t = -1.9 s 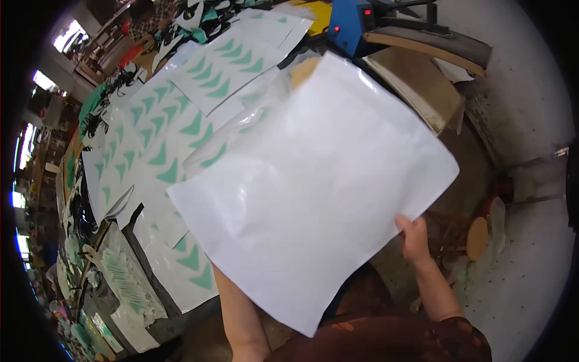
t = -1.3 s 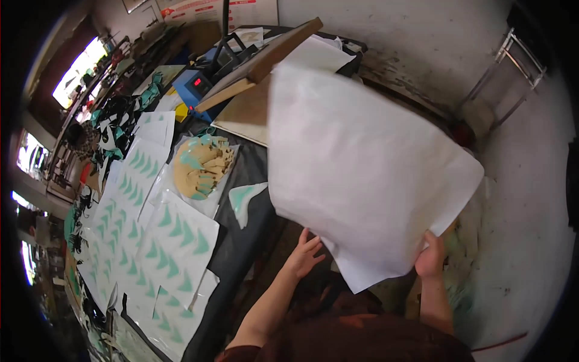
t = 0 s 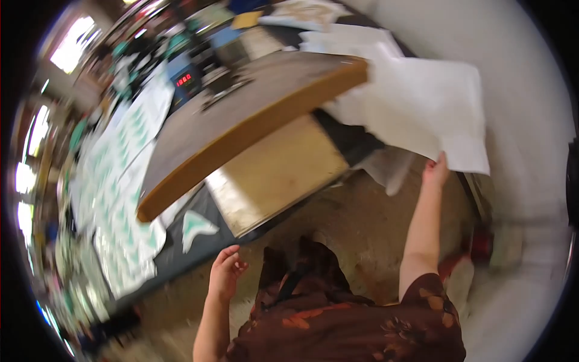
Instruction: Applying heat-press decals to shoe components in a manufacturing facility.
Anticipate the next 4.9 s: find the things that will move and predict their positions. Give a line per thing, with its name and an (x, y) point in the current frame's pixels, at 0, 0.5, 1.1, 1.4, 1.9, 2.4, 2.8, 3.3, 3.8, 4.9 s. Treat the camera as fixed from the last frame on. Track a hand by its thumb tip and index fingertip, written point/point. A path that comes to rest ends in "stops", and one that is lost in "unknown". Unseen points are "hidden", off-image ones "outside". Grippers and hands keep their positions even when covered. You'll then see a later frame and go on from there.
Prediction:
large white sheet: (423, 110) (392, 95) (396, 107) stops
tan shoe upper with teal patches: hidden hidden hidden hidden (157, 170) (157, 170) (159, 172) (148, 176) (134, 187) (145, 214)
left hand: (237, 255)/(238, 248) (246, 311)/(246, 307) (211, 311)/(211, 307) (174, 275)/(177, 270) (149, 200)/(156, 199) (153, 190)/(161, 192) (154, 187)/(159, 189) (145, 184)/(151, 175) (129, 201)/(137, 190) (135, 223)/(141, 216)
right hand: (444, 151)/(443, 152) (401, 111)/(400, 114) (262, 238)/(260, 234) (187, 226)/(186, 224) (170, 196)/(170, 193) (172, 195)/(172, 193) (172, 193)/(172, 191) (165, 183)/(164, 183) (160, 181)/(163, 172) (160, 209)/(160, 203)

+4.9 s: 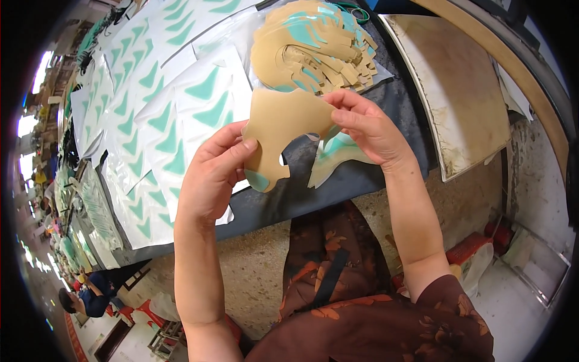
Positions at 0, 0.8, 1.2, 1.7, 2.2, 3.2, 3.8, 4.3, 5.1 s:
tan shoe upper with teal patches: (282, 119) (286, 135) (313, 131) (370, 148) (448, 136) (438, 67) (421, 37) (418, 37) (418, 43)
left hand: (252, 139)/(259, 123) (256, 149)/(260, 137) (265, 144)/(270, 137) (319, 149)/(320, 145) (419, 138)/(415, 127) (450, 103)/(435, 80) (432, 71)/(410, 45) (434, 66)/(405, 44) (448, 77)/(415, 65)
right hand: (334, 114)/(324, 103) (333, 126)/(331, 117) (362, 122)/(342, 113) (396, 184)/(385, 167) (475, 165)/(465, 128) (457, 56)/(447, 38) (432, 22)/(424, 7) (425, 24)/(417, 5) (424, 23)/(418, 1)

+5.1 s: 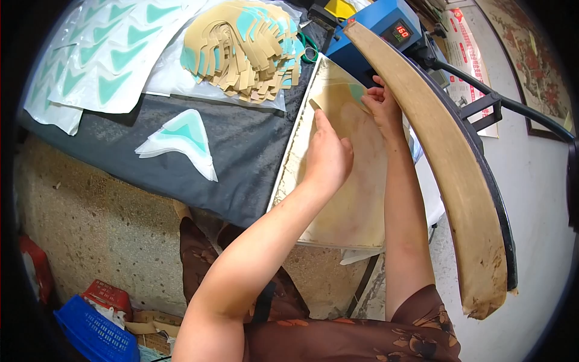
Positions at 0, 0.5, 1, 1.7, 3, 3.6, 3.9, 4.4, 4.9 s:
tan shoe upper with teal patches: hidden hidden (213, 17) (213, 17) (211, 7) (221, 37) (281, 121) (355, 179) (366, 171)
left hand: (342, 144)/(317, 118) (349, 168)/(331, 133) (216, 211)/(220, 197) (184, 36)/(189, 38) (191, 5)/(192, 8) (184, 23)/(195, 31) (214, 103)/(244, 95) (306, 166)/(328, 147) (348, 133)/(357, 130)
right hand: (361, 96)/(374, 77) (370, 99)/(381, 82) (270, 199)/(266, 177) (250, 47)/(259, 42) (248, 25)/(252, 25) (247, 63)/(262, 47) (312, 165)/(325, 141) (355, 236)/(356, 214) (362, 226)/(368, 207)

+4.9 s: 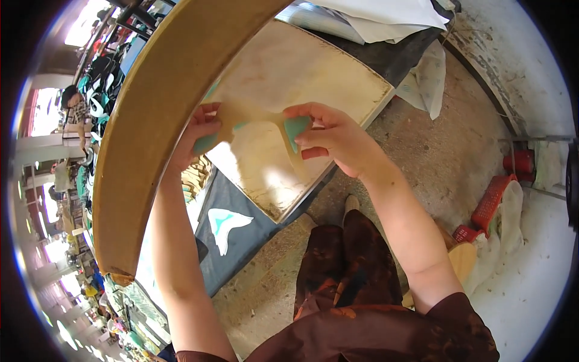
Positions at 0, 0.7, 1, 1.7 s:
tan shoe upper with teal patches: (252, 112) (247, 82) (242, 84) (256, 72)
left hand: (218, 123)/(226, 104) (216, 86)/(214, 82) (214, 89)/(212, 84) (229, 76)/(228, 70)
right hand: (299, 139)/(287, 120) (283, 113)/(277, 96) (277, 122)/(273, 103) (289, 106)/(288, 90)

